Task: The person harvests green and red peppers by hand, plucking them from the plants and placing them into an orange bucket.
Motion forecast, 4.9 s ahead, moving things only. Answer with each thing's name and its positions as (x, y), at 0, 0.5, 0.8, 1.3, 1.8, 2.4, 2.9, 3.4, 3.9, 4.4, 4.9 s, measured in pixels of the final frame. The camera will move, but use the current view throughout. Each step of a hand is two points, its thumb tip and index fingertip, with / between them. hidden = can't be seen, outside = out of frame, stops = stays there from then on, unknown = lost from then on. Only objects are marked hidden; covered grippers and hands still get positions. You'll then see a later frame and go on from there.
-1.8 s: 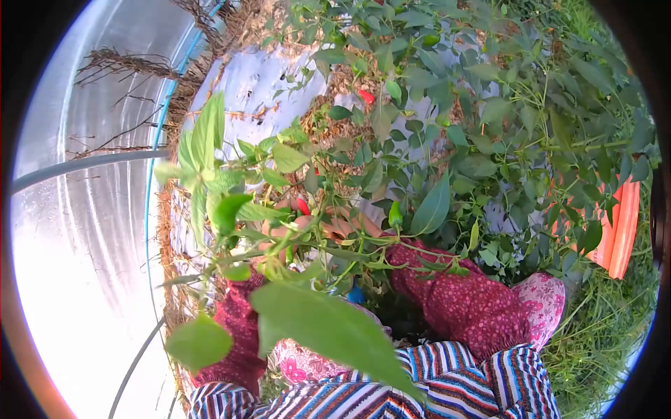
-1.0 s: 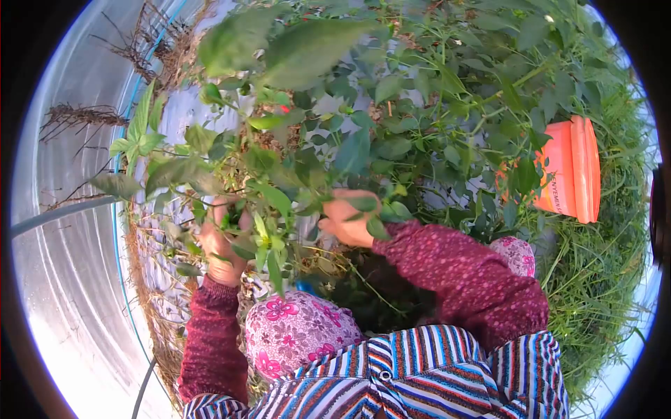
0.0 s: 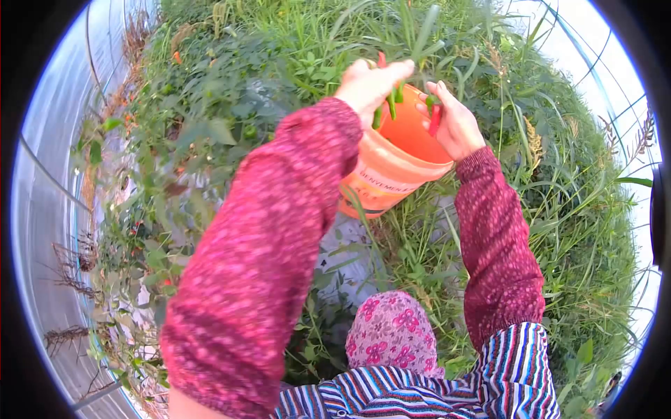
orange plastic bucket: (396, 155) (369, 164) (397, 154) (411, 162) (420, 165) stops
left hand: (406, 68)/(385, 73) (263, 243)/(261, 228) (222, 265)/(231, 212) (197, 251)/(196, 240) (217, 214)/(216, 189) (214, 222)/(211, 213) (260, 248)/(263, 248) (198, 197)/(208, 204) (210, 204)/(211, 207) (184, 194)/(185, 198) (195, 187)/(195, 194)
right hand: (433, 91)/(420, 91) (381, 157)/(384, 146) (396, 147)/(404, 137) (423, 153)/(427, 148) (429, 163)/(438, 150) (410, 263)/(406, 252) (309, 202)/(307, 200) (211, 195)/(210, 201) (210, 223)/(215, 225) (205, 226)/(205, 229) (198, 209)/(202, 212)

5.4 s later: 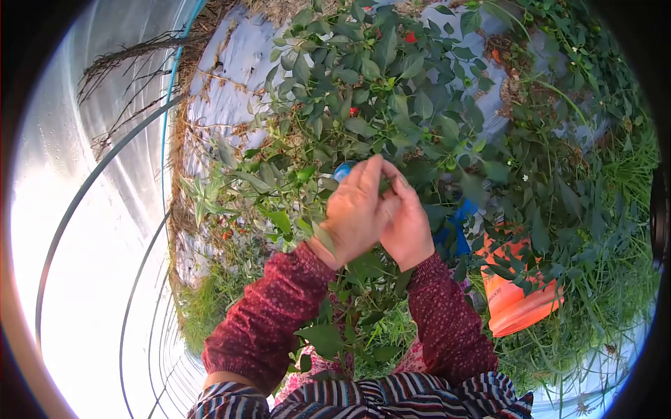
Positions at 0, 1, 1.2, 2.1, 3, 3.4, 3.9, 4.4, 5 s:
bunch of green peppers: hidden (375, 216) (374, 217) (366, 220) (364, 223) (368, 216) (393, 202) (415, 198) (440, 194)
single green pepper: hidden hidden hidden hidden hidden (249, 170) (367, 173) hidden hidden
left hand: (388, 194)/(374, 152) (336, 174)/(323, 170) (324, 180)/(314, 180) (318, 166)/(316, 158) (250, 161)/(246, 156) (259, 174)/(258, 171) (375, 181)/(372, 169) (455, 211)/(431, 176) (453, 239)/(439, 179)
right hand: (398, 182)/(380, 168) (378, 189)/(371, 181) (377, 190)/(368, 182) (370, 193)/(361, 184) (360, 201)/(351, 194) (365, 197)/(358, 183) (398, 191)/(390, 167) (458, 191)/(427, 162) (433, 198)/(425, 173)

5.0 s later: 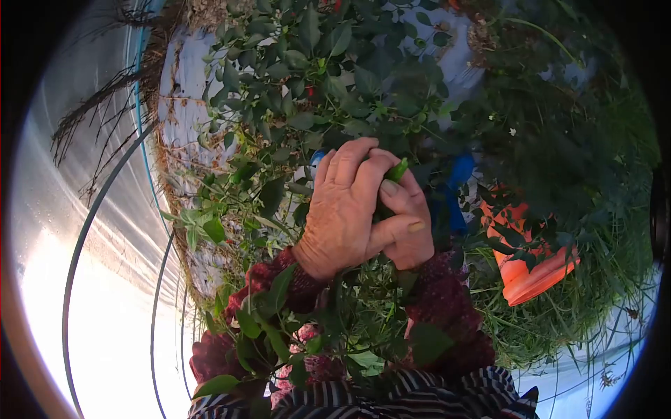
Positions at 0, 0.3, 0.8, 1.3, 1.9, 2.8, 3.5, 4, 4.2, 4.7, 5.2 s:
bunch of green peppers: (394, 174) (382, 201) (383, 207) (375, 199) (371, 192) (386, 160) (387, 166) (368, 169) (363, 182) (318, 199) (311, 201)
left hand: (416, 225)/(386, 157) (349, 184)/(343, 158) (334, 143)/(334, 134) (334, 106)/(328, 97) (340, 146)/(337, 141) (308, 136)/(310, 126) (331, 106)/(331, 99) (338, 155)/(338, 164) (285, 154)/(286, 160) (312, 55)/(312, 56) (329, 94)/(333, 80)
right hand: (383, 181)/(375, 152) (385, 186)/(374, 175) (394, 192)/(381, 180) (381, 187)/(370, 175) (376, 173)/(368, 164) (398, 135)/(389, 108) (401, 138)/(386, 116) (374, 147)/(351, 148) (350, 168)/(347, 153) (318, 210)/(314, 190) (308, 217)/(309, 191)

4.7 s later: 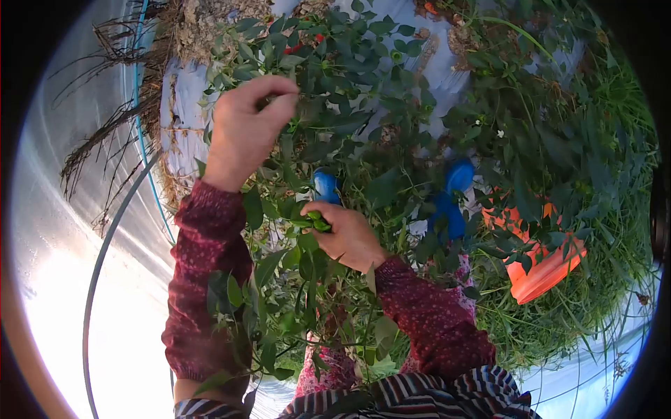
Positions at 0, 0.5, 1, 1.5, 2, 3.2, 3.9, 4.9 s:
bunch of green peppers: (313, 222) (308, 224) (304, 226) (305, 229) (306, 231) (338, 222) hidden hidden
left hand: (286, 95)/(287, 95) (314, 122)/(317, 107) (318, 150)/(319, 134) (338, 136)/(333, 136) (330, 150)/(333, 142) (335, 149)/(322, 139) (336, 135)/(335, 130) (350, 139)/(340, 136)
right hand: (314, 232)/(310, 214) (306, 239)/(305, 215) (306, 238)/(306, 215) (309, 244)/(310, 224) (311, 246)/(307, 216) (339, 237)/(339, 197) (348, 120)/(357, 96) (370, 143)/(369, 124)

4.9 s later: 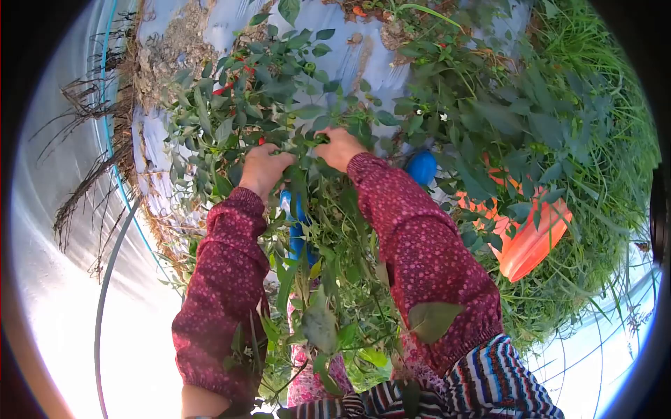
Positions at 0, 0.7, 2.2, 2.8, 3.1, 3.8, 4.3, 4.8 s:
orange plastic bucket: (522, 228) (522, 228) (522, 187) (535, 143) stops
left hand: (294, 157)/(288, 155) (519, 185)/(517, 180) (478, 214)/(474, 210) (284, 175)/(285, 172) (241, 141)/(241, 134) (292, 139)/(292, 116) (249, 186)/(241, 168) (219, 166)/(218, 152)
right hand: (318, 156)/(315, 138) (506, 222)/(496, 201) (523, 235)/(516, 227) (532, 176)/(525, 170) (532, 178)/(521, 172) (349, 214)/(334, 205) (244, 190)/(225, 171) (259, 177)/(244, 170)

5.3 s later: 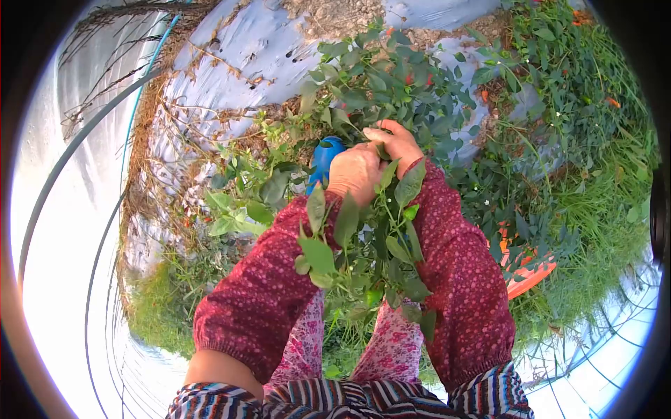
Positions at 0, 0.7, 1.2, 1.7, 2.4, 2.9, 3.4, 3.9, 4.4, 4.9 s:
left hand: (383, 166)/(375, 152) (316, 118)/(310, 112) (364, 162)/(363, 152) (364, 142)/(365, 131) (361, 142)/(348, 146) (378, 128)/(363, 117) (355, 140)/(357, 146) (376, 110)/(384, 82) (376, 125)/(391, 97) (369, 141)/(372, 126)
right hand: (366, 126)/(369, 127) (381, 139)/(378, 133) (361, 120)/(360, 132) (370, 129)/(374, 134) (376, 138)/(377, 133) (393, 145)/(384, 132) (398, 130)/(398, 149) (403, 142)/(395, 145) (391, 142)/(390, 147) (390, 154)/(394, 149)

